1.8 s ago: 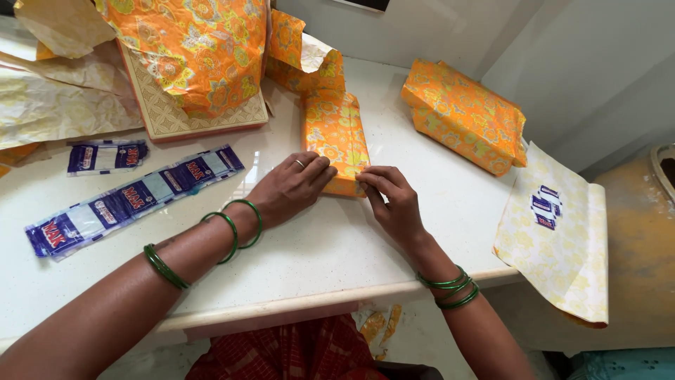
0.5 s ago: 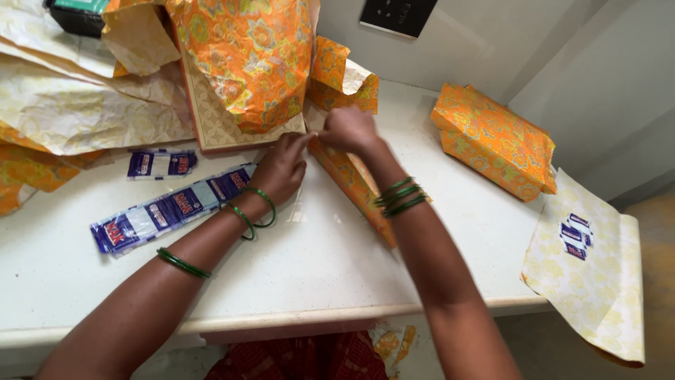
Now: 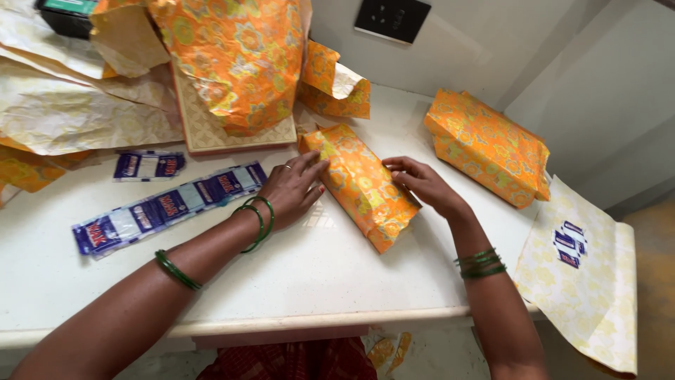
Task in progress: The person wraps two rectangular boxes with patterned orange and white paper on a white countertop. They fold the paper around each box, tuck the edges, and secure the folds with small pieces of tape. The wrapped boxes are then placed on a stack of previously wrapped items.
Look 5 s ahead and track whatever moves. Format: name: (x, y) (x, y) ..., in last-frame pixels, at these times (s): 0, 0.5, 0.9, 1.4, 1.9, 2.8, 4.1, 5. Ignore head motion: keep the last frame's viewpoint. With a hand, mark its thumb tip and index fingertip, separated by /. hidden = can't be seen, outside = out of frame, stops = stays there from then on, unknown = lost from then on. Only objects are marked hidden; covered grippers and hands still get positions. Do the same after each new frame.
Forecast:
small box wrapped in orange floral paper: (359, 187) (387, 205) (444, 217) (456, 212) (459, 208) (461, 206) (458, 201) (461, 195)
left hand: (322, 188)/(324, 161) (361, 185)/(372, 165) (424, 194)/(435, 182) (441, 213)/(444, 205) (445, 226)/(437, 219) (434, 233)/(431, 224) (423, 229)/(429, 233) (422, 246)/(428, 230)
right hand: (395, 174)/(385, 165) (417, 226)/(415, 207) (467, 237)/(468, 221) (468, 236)/(466, 228) (453, 248)/(459, 234) (478, 248)/(478, 244) (479, 259)/(475, 251) (482, 258)/(469, 246)

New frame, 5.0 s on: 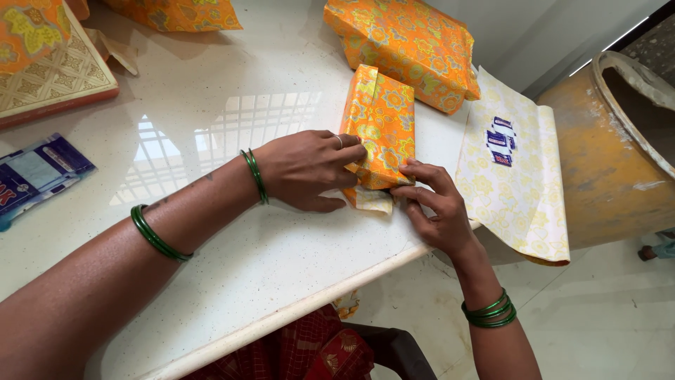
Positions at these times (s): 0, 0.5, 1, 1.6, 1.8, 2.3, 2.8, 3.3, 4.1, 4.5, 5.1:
small box wrapped in orange floral paper: (380, 131) (382, 132) (380, 131) (383, 132) (381, 128) (387, 121) (391, 113) (387, 109) (383, 107) (359, 68) (323, 69)
left hand: (338, 206)/(344, 183) (353, 183)/(351, 172) (356, 198)/(359, 171) (362, 178)/(363, 166) (360, 177)/(366, 165) (361, 177)/(401, 170) (347, 148)/(399, 139) (343, 150)/(396, 146) (348, 154)/(396, 149) (330, 89)/(341, 32) (276, 56)/(265, 29)
right hand: (411, 203)/(396, 193) (386, 215)/(397, 195) (388, 194)/(398, 183) (385, 193)/(395, 179) (389, 186)/(398, 175) (400, 169)/(417, 157) (414, 161)/(426, 131) (406, 146)/(420, 135) (392, 156)/(411, 150) (401, 102)/(406, 85) (380, 85)/(378, 76)

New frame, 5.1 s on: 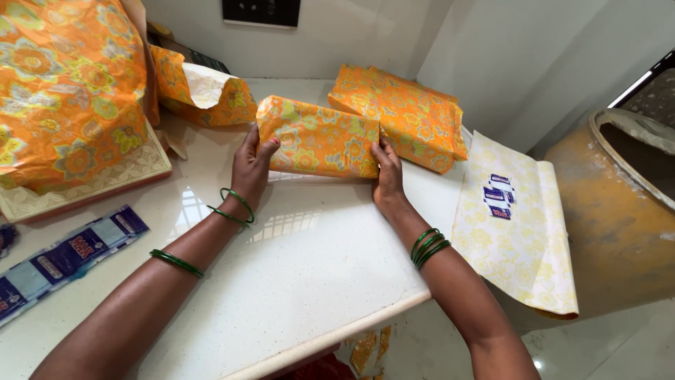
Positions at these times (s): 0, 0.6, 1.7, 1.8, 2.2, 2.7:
small box wrapped in orange floral paper: (320, 139) (324, 141) (326, 150) (329, 148) (345, 137) (397, 110)
left hand: (274, 138)/(266, 118) (275, 141)/(277, 120) (253, 134)/(250, 113) (257, 132)/(251, 103) (271, 110)/(287, 91) (341, 74)/(349, 73)
right hand: (373, 143)/(373, 135) (383, 138)/(389, 134) (392, 140)/(396, 127) (396, 141)/(423, 125) (415, 136)/(415, 117) (459, 114)/(463, 109)

